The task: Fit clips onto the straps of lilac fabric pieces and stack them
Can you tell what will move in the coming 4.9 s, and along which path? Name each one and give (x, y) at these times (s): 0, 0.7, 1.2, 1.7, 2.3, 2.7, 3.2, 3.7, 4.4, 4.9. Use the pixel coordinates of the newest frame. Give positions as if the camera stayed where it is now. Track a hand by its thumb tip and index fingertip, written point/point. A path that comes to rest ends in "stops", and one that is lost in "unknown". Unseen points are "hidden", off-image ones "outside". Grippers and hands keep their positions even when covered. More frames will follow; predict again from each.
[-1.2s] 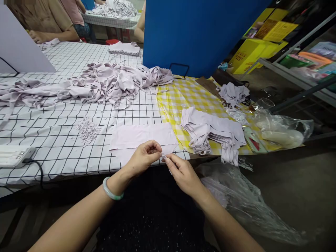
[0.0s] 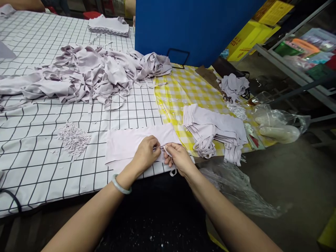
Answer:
lilac fabric piece with straps: (140, 143) (140, 143) (139, 145) (145, 153) (133, 157) (133, 157) (129, 164) (140, 150) (140, 147) (139, 146)
left hand: (157, 148)/(159, 150) (157, 144)/(163, 145) (165, 142)/(166, 130) (111, 188)/(126, 183) (126, 188)/(129, 189) (124, 189)/(128, 188) (98, 188)/(100, 192) (128, 162)/(134, 162) (127, 154)/(129, 158) (126, 154)/(128, 158)
right hand: (164, 147)/(164, 149) (166, 148)/(166, 152) (176, 181)/(176, 180) (118, 199)/(117, 196) (134, 186)/(127, 178) (110, 146)/(112, 145) (95, 192)/(104, 198) (134, 164)/(135, 171) (132, 154)/(131, 158) (131, 155)/(131, 159)

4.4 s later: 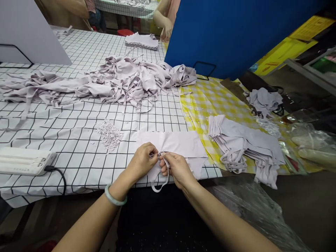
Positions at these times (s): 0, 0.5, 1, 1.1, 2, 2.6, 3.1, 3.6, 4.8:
lilac fabric piece with straps: (169, 148) (169, 147) (168, 146) (168, 147) (164, 149) (166, 149) (189, 152) (295, 155) (242, 135)
left hand: (156, 154)/(158, 158) (155, 154)/(157, 157) (155, 154)/(157, 157) (154, 154)/(157, 157) (145, 137)/(144, 131) (141, 137)/(140, 135) (157, 136)/(154, 138) (272, 127)/(253, 125) (242, 127)/(239, 117)
right hand: (162, 154)/(160, 158) (161, 155)/(160, 159) (162, 154)/(162, 159) (161, 155)/(160, 160) (196, 164)/(193, 161) (192, 134)/(197, 134) (261, 147)/(254, 141) outside (267, 132)/(264, 124)

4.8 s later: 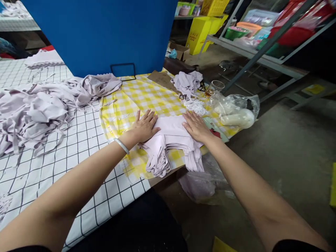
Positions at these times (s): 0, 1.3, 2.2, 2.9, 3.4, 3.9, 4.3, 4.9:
lilac fabric piece with straps: (171, 131) (164, 142) stops
lilac fabric piece with straps: hidden hidden hidden (21, 72) outside (67, 204) (64, 203) (81, 207)
right hand: (185, 122)/(184, 113) (164, 163)/(167, 161) (146, 162)/(145, 154) (22, 51)/(26, 59) unknown

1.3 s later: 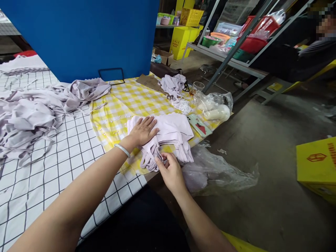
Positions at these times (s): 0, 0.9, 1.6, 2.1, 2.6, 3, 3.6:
lilac fabric piece with straps: hidden hidden (5, 79) outside (61, 211) (58, 210) (77, 212)
right hand: (157, 158)/(160, 156) (140, 156)/(139, 149) (7, 58)/(10, 66) outside (89, 184)/(95, 180) (96, 195)/(93, 199) (92, 182)/(95, 182)

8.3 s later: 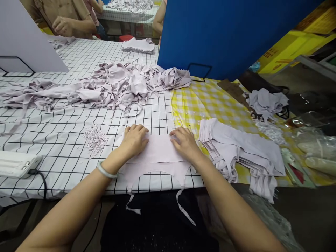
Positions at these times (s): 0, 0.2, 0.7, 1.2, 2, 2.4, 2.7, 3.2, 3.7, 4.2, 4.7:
lilac fabric piece with straps: (156, 153) (156, 153) (157, 154) (153, 152) (152, 154) (152, 154) (153, 156) (154, 161) (149, 159) (152, 155) (151, 150)
left hand: (145, 138)/(147, 133) (144, 137)/(146, 139) (144, 145)/(147, 152) (135, 152)/(138, 137) (132, 163)/(135, 152) (161, 170)/(167, 159) (184, 189)/(194, 184) (188, 190)/(192, 188) (185, 180)/(190, 174) (173, 183)/(175, 186) (165, 155)/(170, 158)
right hand: (173, 138)/(170, 135) (171, 138)/(170, 140) (177, 142)/(165, 140) (179, 141)/(178, 129) (173, 160)/(171, 143) (192, 193)/(190, 192) (193, 206)/(188, 197) (224, 195)/(211, 182) (191, 156)/(183, 158) (180, 189)/(177, 195) (171, 162)/(169, 165)

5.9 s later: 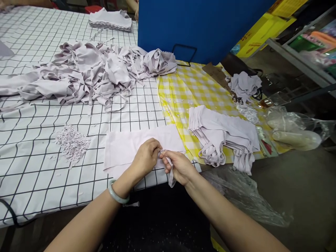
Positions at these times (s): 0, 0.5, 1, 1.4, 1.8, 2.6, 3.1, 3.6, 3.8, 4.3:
lilac fabric piece with straps: (142, 147) (142, 146) (143, 146) (142, 146) (146, 147) (146, 153) (140, 160) (138, 158) (140, 161) (143, 153)
left hand: (157, 148)/(162, 153) (156, 148)/(161, 150) (157, 148)/(162, 150) (164, 146)/(168, 139) (164, 146)/(167, 135) (119, 202)/(130, 195) (126, 199)/(132, 195) (117, 200)/(124, 192) (100, 196)/(109, 191) (126, 182)/(128, 184)
right hand: (161, 151)/(160, 156) (163, 154)/(161, 158) (164, 149)/(163, 152) (178, 180)/(176, 172) (192, 195)/(191, 183) (120, 217)/(120, 209) outside/(121, 237) (102, 178)/(106, 168) (102, 204)/(107, 202) (129, 188)/(128, 191)

